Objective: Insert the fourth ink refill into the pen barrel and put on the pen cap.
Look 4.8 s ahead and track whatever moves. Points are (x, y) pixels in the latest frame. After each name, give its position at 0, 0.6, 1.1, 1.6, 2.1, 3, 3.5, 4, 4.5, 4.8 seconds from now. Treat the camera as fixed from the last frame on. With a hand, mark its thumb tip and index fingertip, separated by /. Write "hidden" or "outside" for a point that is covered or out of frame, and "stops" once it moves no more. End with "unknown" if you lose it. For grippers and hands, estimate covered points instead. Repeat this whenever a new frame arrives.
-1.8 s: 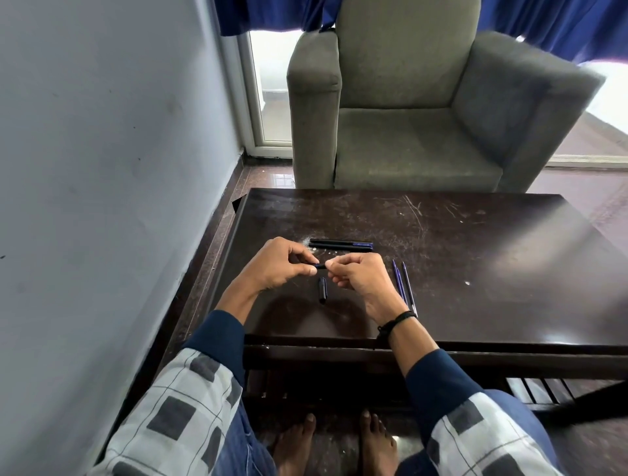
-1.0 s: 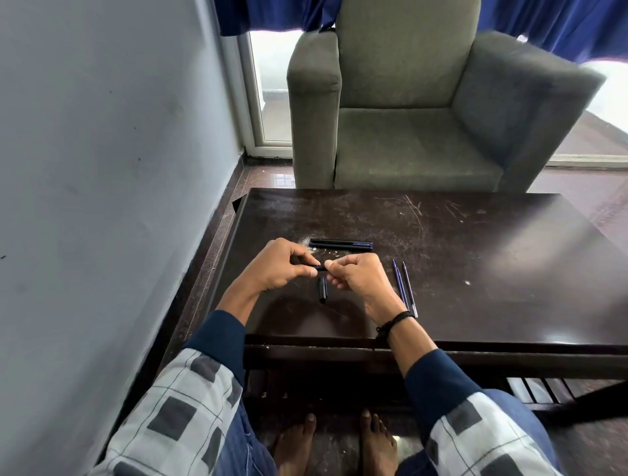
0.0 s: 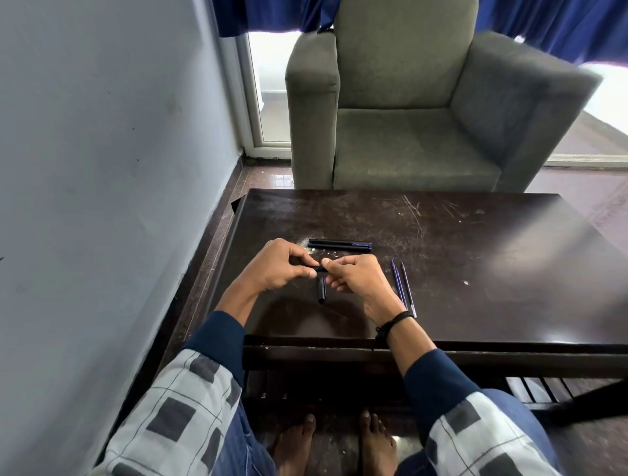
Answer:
black pen barrel with blue tip: (305, 265) (305, 264) (305, 263) (305, 264) (306, 264) (309, 264) (294, 249) (298, 254) (311, 256) (314, 259)
black pen cap: (322, 290) (322, 290) (322, 290) (322, 290) (322, 290) (322, 290) (322, 290) (324, 290) (352, 251) (345, 256)
left hand: (314, 277)/(317, 266) (314, 276)/(316, 266) (313, 276)/(317, 266) (314, 276)/(317, 266) (314, 276)/(317, 266) (319, 272)/(320, 265) (302, 254)/(303, 247) (303, 259)/(306, 250) (313, 264)/(316, 254) (317, 267)/(318, 258)
right hand: (323, 262)/(324, 271) (324, 259)/(327, 270) (321, 263)/(325, 273) (326, 258)/(328, 273) (325, 260)/(329, 274) (332, 260)/(334, 274) (335, 291)/(343, 285) (332, 296)/(324, 286) (355, 247)/(360, 244) (344, 250)/(351, 247)

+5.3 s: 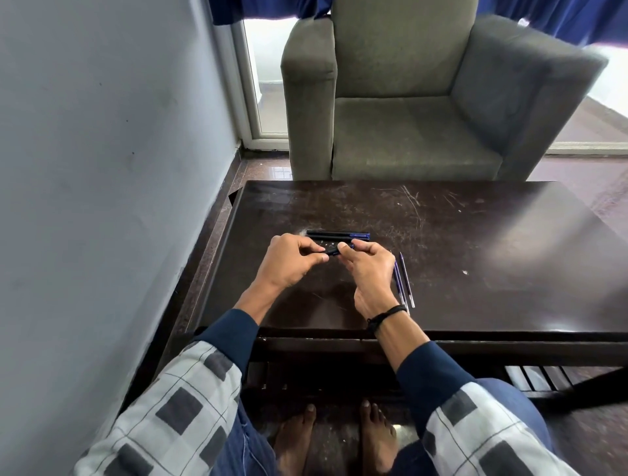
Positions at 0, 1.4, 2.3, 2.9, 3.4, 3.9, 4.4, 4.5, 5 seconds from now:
black pen barrel with blue tip: (322, 251) (333, 243) stops
black pen cap: (339, 249) (355, 243) (357, 248) stops
bunch of blue ink refills: (403, 281) (403, 281) (395, 276) (289, 295) (282, 292) (290, 292) (285, 292) stops
left hand: (324, 258)/(322, 251) (308, 246)/(310, 238) (303, 247)/(303, 242) (270, 238)/(272, 234) (271, 238)/(272, 234) (283, 257)/(287, 244) (277, 269)/(281, 256) (274, 266)/(279, 255) (274, 262)/(279, 253)
right hand: (339, 247)/(349, 244) (359, 237)/(363, 242) (395, 272)/(391, 262) (290, 284)/(288, 277) (287, 276)/(286, 273) (302, 292)/(307, 280) (286, 294)/(284, 291) (284, 293)/(281, 290) (299, 277)/(295, 277)

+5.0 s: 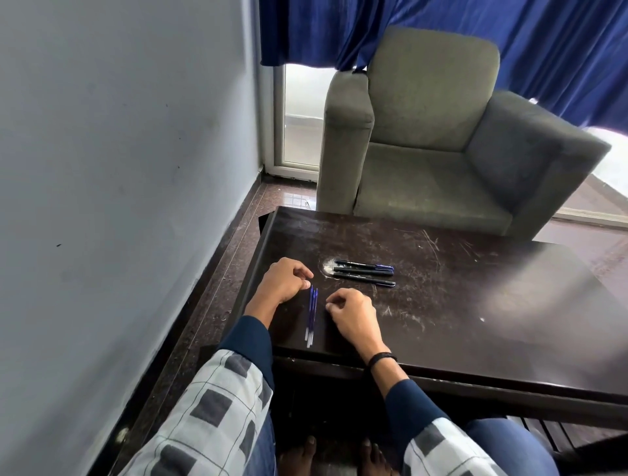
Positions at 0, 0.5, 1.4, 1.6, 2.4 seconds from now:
black pen barrel with blue tip: (364, 280) (357, 275) (391, 323) (395, 323) (399, 326)
pair of capped black pens: (364, 268) (363, 268) (399, 321) (402, 321) (411, 326)
right hand: (331, 305)/(327, 304) (364, 277)/(350, 261) (409, 327)/(394, 334) (413, 326)/(399, 334) (400, 322)/(398, 314)

